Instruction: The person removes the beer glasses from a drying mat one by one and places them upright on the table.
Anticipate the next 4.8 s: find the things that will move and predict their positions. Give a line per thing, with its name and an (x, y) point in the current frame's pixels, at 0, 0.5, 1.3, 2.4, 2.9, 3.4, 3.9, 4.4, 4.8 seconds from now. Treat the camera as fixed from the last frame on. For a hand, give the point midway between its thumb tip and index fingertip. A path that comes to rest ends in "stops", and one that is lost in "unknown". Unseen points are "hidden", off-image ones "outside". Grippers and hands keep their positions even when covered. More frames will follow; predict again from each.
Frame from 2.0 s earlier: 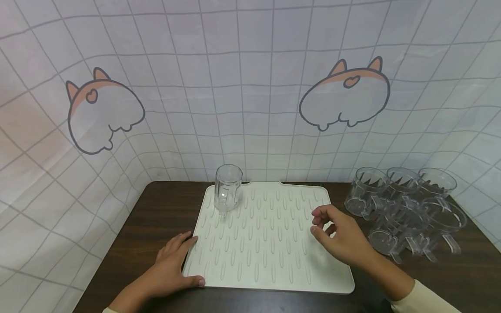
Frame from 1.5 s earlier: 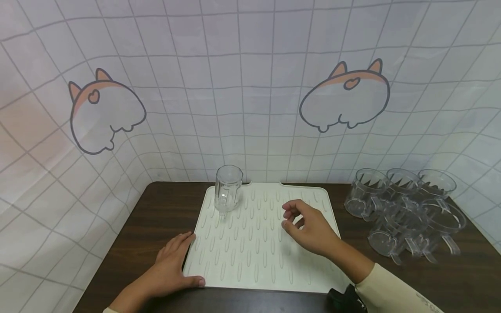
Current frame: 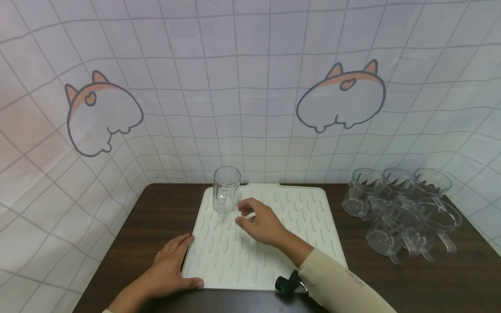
clear beer glass with handle: (225, 190) (225, 190) (227, 191) (245, 192) (263, 197) (279, 206) (291, 213) (298, 215) (295, 216)
right hand: (237, 210) (226, 209) (224, 207) (244, 212) (261, 219) (279, 229) (291, 237) (297, 239) (298, 241)

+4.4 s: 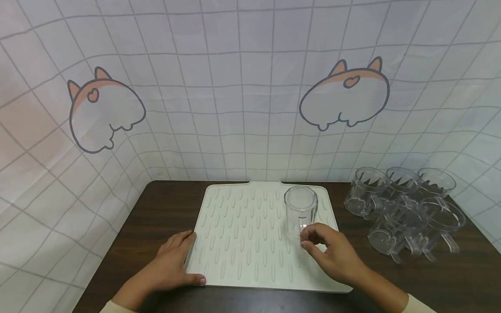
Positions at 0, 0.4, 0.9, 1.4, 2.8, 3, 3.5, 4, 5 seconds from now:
clear beer glass with handle: (300, 214) (297, 215) (295, 215) (294, 216) (293, 217) (293, 217) (291, 215) stops
left hand: (204, 250) (208, 246) (221, 234) (242, 222) (279, 204) (277, 206) (272, 212) (268, 216) (273, 225)
right hand: (299, 238) (299, 240) (299, 238) (298, 236) (296, 240) (294, 239) (305, 226) (308, 228) (295, 233)

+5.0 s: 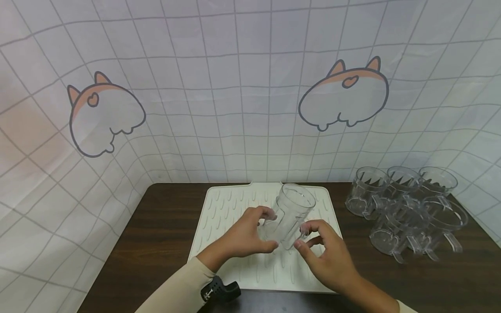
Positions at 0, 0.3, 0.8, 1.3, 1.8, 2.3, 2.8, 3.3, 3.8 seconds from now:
clear beer glass with handle: (288, 216) (286, 215) (284, 218) (305, 216) (330, 218) (349, 218) (361, 221) (366, 224) hidden
left hand: (274, 226) (276, 227) (277, 227) (267, 227) (242, 233) (217, 241) (206, 250) (205, 252) unknown
right hand: (296, 234) (291, 237) (290, 242) (310, 241) (334, 242) (354, 243) (366, 245) (373, 249) unknown

